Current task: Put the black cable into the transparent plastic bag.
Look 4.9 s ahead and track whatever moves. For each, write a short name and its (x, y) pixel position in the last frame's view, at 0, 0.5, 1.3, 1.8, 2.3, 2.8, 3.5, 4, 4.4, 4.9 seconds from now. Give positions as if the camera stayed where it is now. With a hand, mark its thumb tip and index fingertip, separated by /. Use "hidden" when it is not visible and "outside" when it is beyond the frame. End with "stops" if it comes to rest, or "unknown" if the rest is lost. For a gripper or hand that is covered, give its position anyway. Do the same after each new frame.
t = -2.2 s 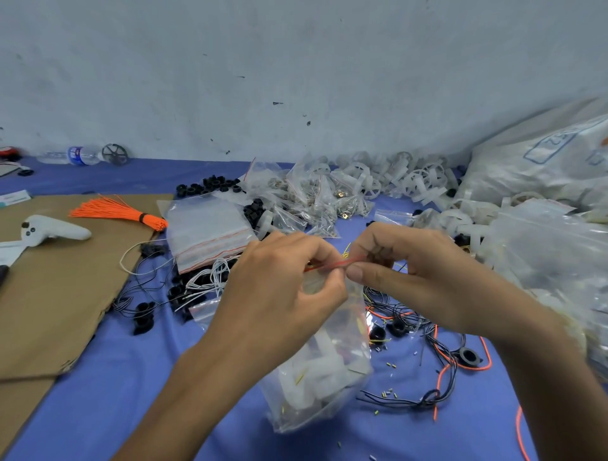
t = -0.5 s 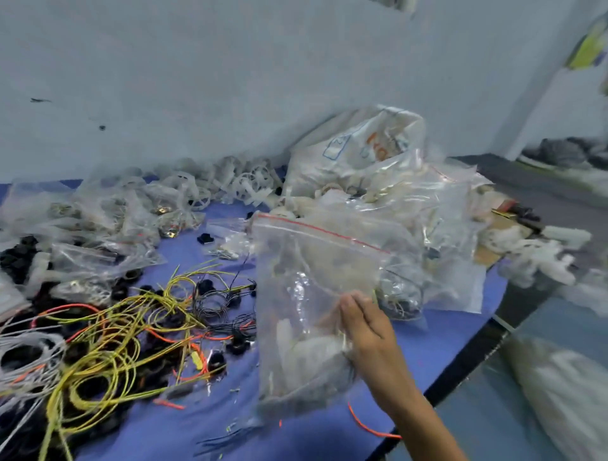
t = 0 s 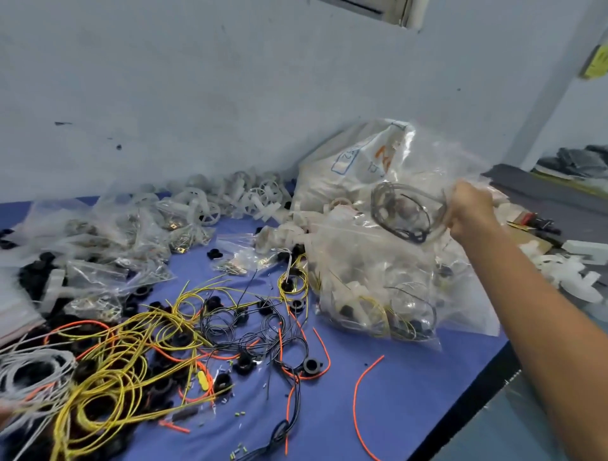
clear zip bag with red seal: outside outside outside (12, 379) (40, 393) (111, 413) (65, 366) (80, 374) (67, 376) (46, 383)
small black plastic cap: (222, 383) (222, 383) (222, 383) (222, 383) (222, 383) (222, 383) (222, 383) (222, 383) (208, 367) (81, 400)

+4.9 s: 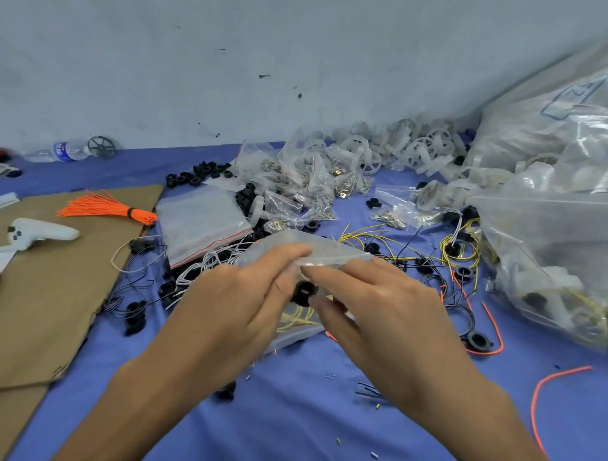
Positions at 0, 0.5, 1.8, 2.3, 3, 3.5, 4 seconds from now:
clear zip bag with red seal: (295, 271) (212, 213) (271, 262) (272, 275) (290, 284) (160, 216) (111, 230)
small black plastic cap: (304, 293) hidden hidden (225, 290) hidden hidden hidden
coiled yellow cable: (289, 301) (289, 301) (343, 300) (290, 282) (310, 295) (159, 261) (138, 274)
coiled white cable: (240, 274) (240, 274) (240, 274) (240, 274) (240, 274) (240, 274) (226, 271)
left hand: (290, 265)/(313, 245) (160, 170)/(194, 163) (293, 260)/(302, 228) (325, 307)/(340, 283) (284, 295)/(307, 264) (99, 139)/(123, 120) (32, 178)/(42, 137)
right hand: (315, 298)/(301, 278) (335, 280)/(326, 277) (383, 297)/(369, 294) (292, 284)/(277, 266) (294, 344)/(283, 326) (251, 291)/(237, 284) (223, 289)/(218, 278)

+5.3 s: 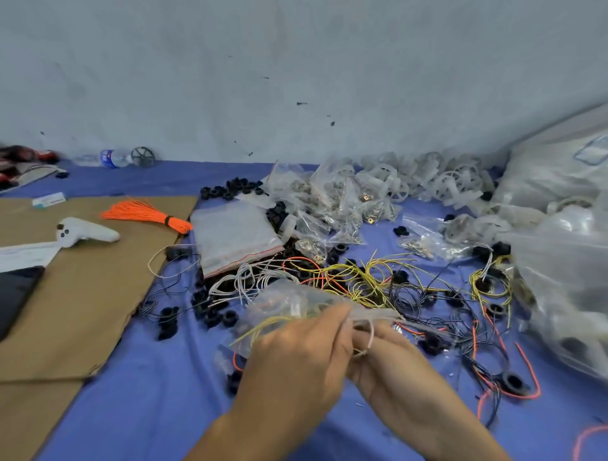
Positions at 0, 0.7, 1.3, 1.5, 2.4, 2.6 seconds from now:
clear zip bag with red seal: (295, 309) (341, 304) (306, 306) (303, 308) (320, 324) (348, 321)
coiled yellow cable: (261, 331) (281, 328) (298, 326) (295, 328) (300, 337) hidden
coiled white cable: (356, 331) (325, 315) (296, 300) (294, 303) (301, 309) hidden
coiled black cable: (415, 304) (415, 304) (415, 304) (404, 299) (441, 325) (385, 352)
left hand: (351, 328)/(355, 312) (310, 295)/(321, 274) (277, 266)/(295, 260) (274, 269)/(293, 265) (293, 284)/(309, 275) (330, 296)/(339, 279)
right hand: (334, 337)/(318, 333) (289, 314)/(275, 307) (419, 291)/(412, 283) (409, 293)/(409, 289) (438, 317)/(420, 308) (395, 362)/(368, 334)

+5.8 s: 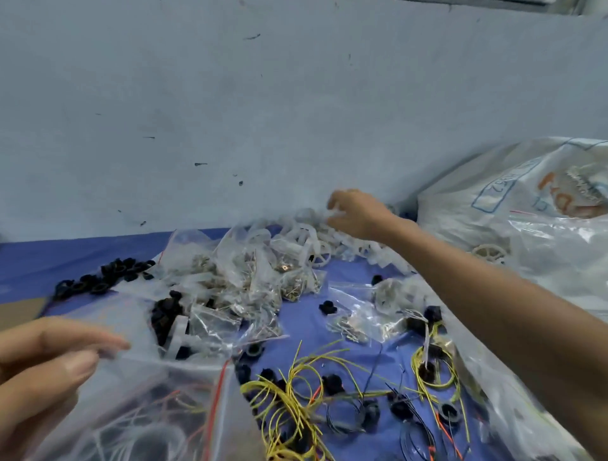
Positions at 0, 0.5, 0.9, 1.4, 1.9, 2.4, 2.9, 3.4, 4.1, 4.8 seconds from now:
white plastic spoked wheel: hidden hidden hidden hidden (164, 458) (165, 394) outside outside outside outside

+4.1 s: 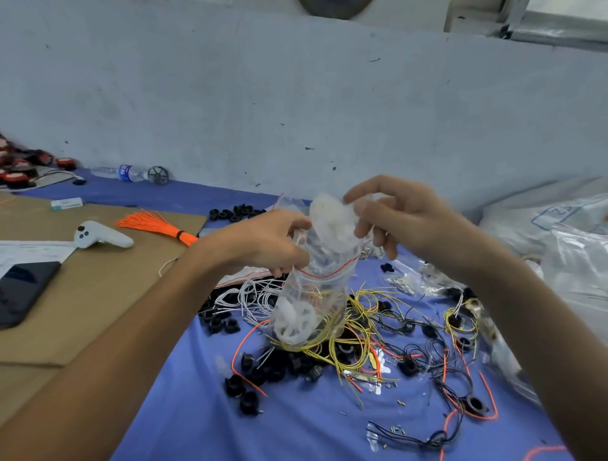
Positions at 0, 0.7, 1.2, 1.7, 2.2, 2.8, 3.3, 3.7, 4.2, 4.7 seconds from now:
clear zip bag with red seal: (313, 295) (303, 286) (303, 269) (312, 274) (311, 272) (312, 287) (309, 289) (314, 291) (341, 327) (340, 339)
coiled yellow cable: (313, 335) (305, 330) hidden hidden hidden hidden hidden hidden (347, 323) (346, 331)
white plastic spoked wheel: (295, 321) (293, 321) (301, 294) (298, 300) (300, 299) (291, 319) (292, 325) (296, 324) (323, 367) (320, 374)
white plastic spoked wheel: (334, 223) (311, 304) (315, 277) (316, 282) (317, 278) (314, 303) (315, 307) (318, 310) (356, 356) (352, 364)
small packet of metal parts: hidden hidden (338, 236) (339, 237) (341, 226) (358, 179) (321, 266) (314, 296) (330, 322) (329, 335)
left hand: (301, 256)/(318, 223) (275, 258)/(294, 219) (275, 257)/(296, 215) (292, 258)/(315, 216) (289, 259)/(311, 214) (302, 255)/(316, 226) (298, 258)/(308, 215) (295, 263)/(294, 268) (297, 267)/(305, 264) (302, 280)/(298, 263)
right hand: (358, 206)/(347, 205) (371, 201)/(364, 201) (336, 248)/(353, 232) (350, 244)/(350, 250) (358, 228)/(352, 223) (406, 136)/(372, 134) (348, 244)/(318, 249) (358, 256)/(363, 258) (393, 275)/(398, 276) (317, 285)/(315, 274)

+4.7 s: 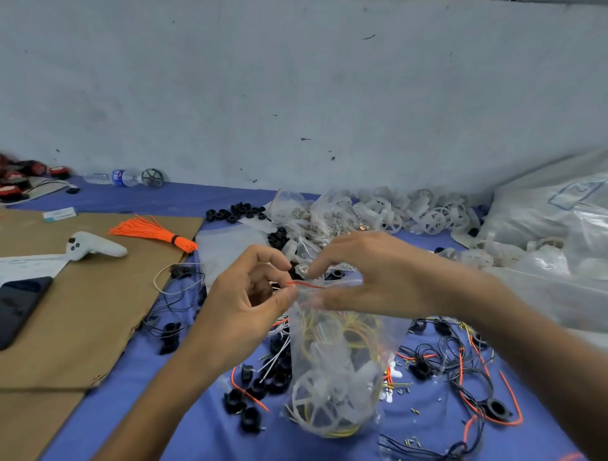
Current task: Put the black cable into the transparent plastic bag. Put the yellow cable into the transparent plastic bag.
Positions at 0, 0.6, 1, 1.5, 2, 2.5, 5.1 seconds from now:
clear zip bag with red seal: (340, 356) (340, 362) (333, 358) (330, 357) (334, 376) (334, 370) (548, 277)
coiled yellow cable: (347, 347) (348, 358) (347, 350) (350, 339) (356, 349) (363, 359) hidden
left hand: (296, 289)/(289, 272) (309, 303)/(306, 283) (302, 301)/(302, 295) (296, 303)/(296, 296) (386, 301)/(382, 296) (354, 312)/(346, 310) unknown
right hand: (310, 297)/(310, 282) (320, 295)/(324, 295) (339, 297)/(348, 299) (400, 298)/(406, 299) (388, 304)/(393, 305) (391, 306)/(397, 309) unknown

